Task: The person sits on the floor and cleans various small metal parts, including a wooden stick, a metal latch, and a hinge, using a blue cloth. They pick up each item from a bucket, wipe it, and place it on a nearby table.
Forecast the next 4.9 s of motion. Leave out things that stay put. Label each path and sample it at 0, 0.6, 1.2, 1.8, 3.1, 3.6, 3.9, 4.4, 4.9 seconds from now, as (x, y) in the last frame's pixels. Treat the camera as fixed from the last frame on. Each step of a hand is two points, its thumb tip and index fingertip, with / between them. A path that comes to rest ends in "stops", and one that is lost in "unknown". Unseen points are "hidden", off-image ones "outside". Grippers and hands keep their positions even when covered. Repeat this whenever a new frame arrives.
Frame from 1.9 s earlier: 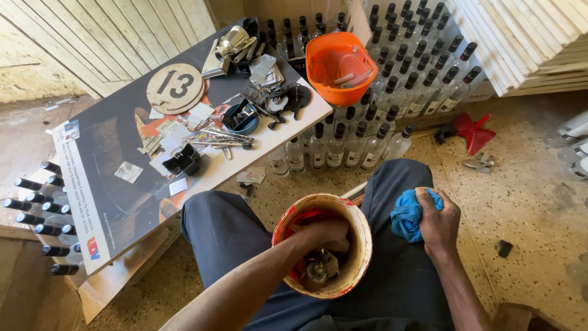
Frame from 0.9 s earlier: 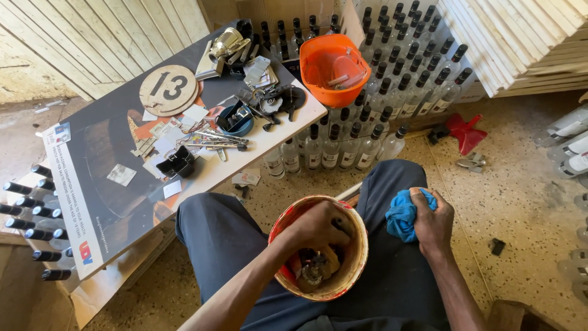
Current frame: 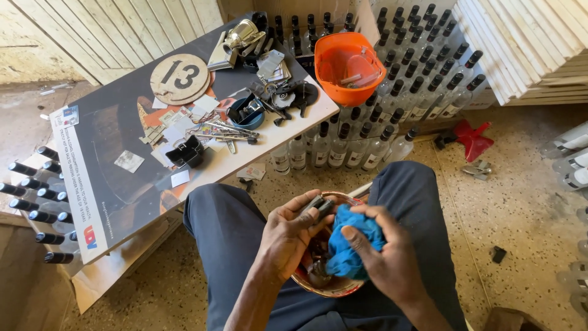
blue cloth: (351, 243) (354, 229) (351, 247) (354, 249) (373, 232) (372, 211) (367, 196) (365, 190) (374, 193)
small dark metal bars: (320, 207) (333, 223) (327, 229) (324, 250) hidden hidden hidden hidden hidden
left hand: (318, 210)/(321, 193) (344, 234)/(339, 200) (344, 237)/(341, 207) (346, 241)/(346, 239) (358, 223)/(353, 230) (355, 217)/(349, 231) (349, 203)/(342, 205) (349, 203)/(357, 194) (355, 214)/(349, 220)
right hand: (349, 233)/(352, 213) (349, 217)/(351, 193) (343, 222)/(338, 208) (355, 216)/(358, 240) (370, 190)/(370, 214) (379, 173)/(376, 190) (377, 157)/(374, 171) (372, 150)/(370, 162) (381, 149)/(377, 160)

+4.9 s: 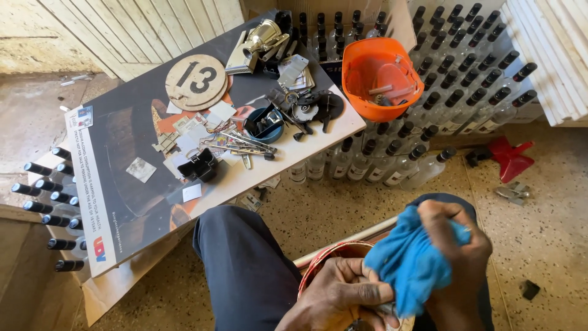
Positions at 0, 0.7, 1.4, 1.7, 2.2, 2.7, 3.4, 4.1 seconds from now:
blue cloth: (413, 257) (481, 262) (478, 257) (403, 262) (368, 288) (391, 292) outside (373, 283)
small dark metal bars: hidden (258, 138) (283, 187) (350, 263) (353, 274) (357, 285) hidden hidden
left hand: (392, 292)/(384, 298) (252, 127)/(255, 132) (286, 183)/(294, 169) (336, 225)/(364, 219) (326, 256)/(361, 233) (321, 249)/(355, 239) (352, 259)/(382, 246) (368, 252)/(381, 247)
right hand: (426, 205)/(419, 215) (502, 230)/(497, 236) (500, 220)/(481, 227) (428, 219)/(414, 213) (366, 276)/(363, 261) (395, 274)/(398, 261) (354, 307)/(347, 292) (372, 246)/(392, 266)

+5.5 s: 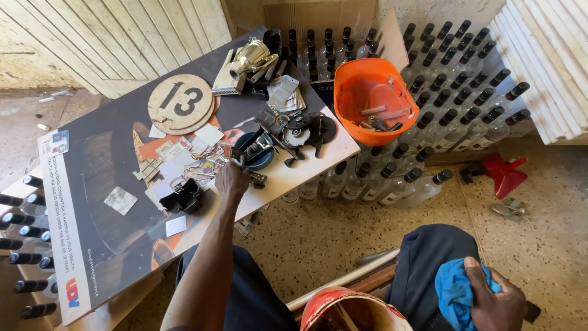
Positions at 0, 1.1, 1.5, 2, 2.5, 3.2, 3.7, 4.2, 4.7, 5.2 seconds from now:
blue cloth: (459, 290) (459, 298) (460, 300) (489, 327) outside outside outside outside outside outside
flat yellowish wooden stick: (346, 318) (346, 318) (358, 328) (363, 317) (356, 279) (336, 290) outside outside (334, 305) (336, 309)
left hand: (238, 176)/(241, 179) outside outside outside (338, 312)/(373, 322) (324, 319)/(348, 322) outside outside outside/(353, 329) outside
right hand: (469, 257)/(476, 272) (471, 268)/(476, 302) (474, 270)/(475, 301) (499, 284)/(493, 309) outside outside outside outside/(443, 311) outside outside

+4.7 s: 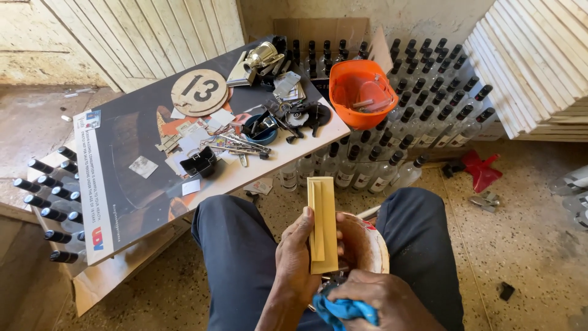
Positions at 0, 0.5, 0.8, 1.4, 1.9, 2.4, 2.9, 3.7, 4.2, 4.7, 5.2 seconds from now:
blue cloth: (342, 310) (337, 271) (345, 254) (326, 307) (331, 249) (415, 210) (415, 213) (413, 211) (417, 220) (421, 225) (424, 226)
flat yellowish wooden stick: (322, 225) (323, 225) (336, 226) (308, 214) (307, 210) (257, 170) (270, 118) (267, 121) stops
metal latch with two round rollers: (331, 285) (331, 285) (331, 285) (331, 285) (331, 285) (331, 285) (331, 285) (331, 285) (331, 285) (332, 277) (332, 269)
left hand: (306, 208)/(334, 214) (308, 211)/(334, 217) (324, 215)/(348, 217) (290, 203)/(311, 190) (306, 203)/(324, 209) (254, 164)/(252, 167) (271, 119)/(264, 117) (251, 75)/(259, 100) (348, 274)/(346, 268) (331, 288)/(345, 263) (331, 280)/(335, 269)
right hand: (336, 323)/(328, 302) (335, 287)/(331, 256) (343, 255)/(340, 236) (323, 318)/(316, 301) (334, 256)/(327, 238) (419, 200)/(422, 196) (421, 215)/(429, 215) (421, 214)/(425, 215) stops

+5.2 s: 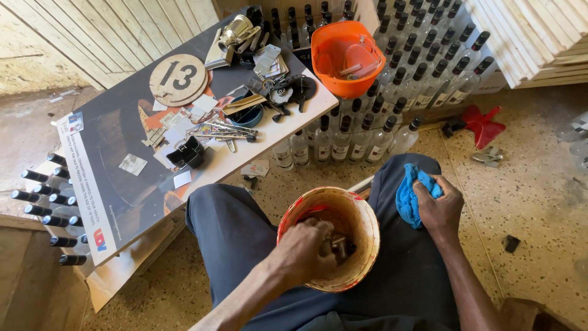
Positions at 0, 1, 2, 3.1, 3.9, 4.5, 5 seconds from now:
blue cloth: (414, 194) (403, 207) (441, 140) (370, 274) stops
metal latch with two round rollers: (326, 246) (317, 235) (315, 247) (322, 255) (302, 234) (292, 222) (289, 233)
left hand: (326, 257)/(330, 246) (315, 211)/(321, 212) (309, 222)/(318, 218) (321, 225)/(335, 220) (304, 203)/(321, 197) (289, 198)/(310, 195) (286, 208)/(307, 200)
right hand: (417, 180)/(418, 185) (411, 190)/(415, 204) (451, 131)/(468, 118) (418, 246)/(425, 212) (335, 261)/(326, 230) (346, 243)/(339, 238) (347, 213)/(343, 206)

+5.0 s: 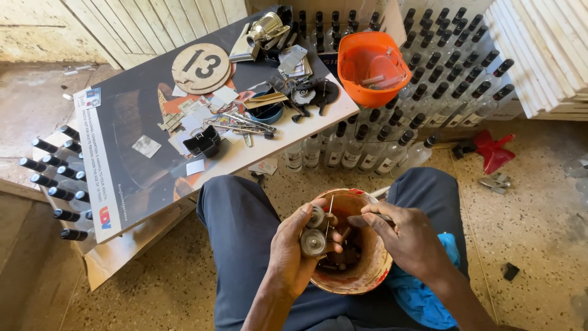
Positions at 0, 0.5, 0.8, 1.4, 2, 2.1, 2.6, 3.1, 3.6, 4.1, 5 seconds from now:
blue cloth: (424, 285) (424, 285) (424, 285) (424, 285) (424, 285) (424, 285) (424, 285) (417, 276) (371, 248) (393, 221) (382, 228)
metal latch with two round rollers: (315, 231) (316, 237) (327, 239) (338, 235) (341, 234) (340, 235) (341, 246) (335, 240) (339, 241) (342, 241) (338, 235)
left hand: (309, 206)/(329, 202) (311, 214)/(336, 210) (322, 219)/(342, 212) (357, 242)/(341, 204) (333, 232)/(345, 203) (334, 231)/(345, 205) (335, 236)/(356, 214) (308, 209)/(347, 213) (326, 210)/(357, 214) (328, 220)/(346, 212) (319, 215)/(343, 213)
right hand: (366, 219)/(361, 212) (372, 211)/(370, 198) (367, 246)/(362, 232) (349, 242)/(345, 250) (347, 252)/(347, 251) (344, 256)/(343, 243) (350, 240)/(348, 222) (418, 291)/(419, 258) (364, 251)/(367, 229) (396, 206)/(382, 218) (383, 207)/(369, 210)

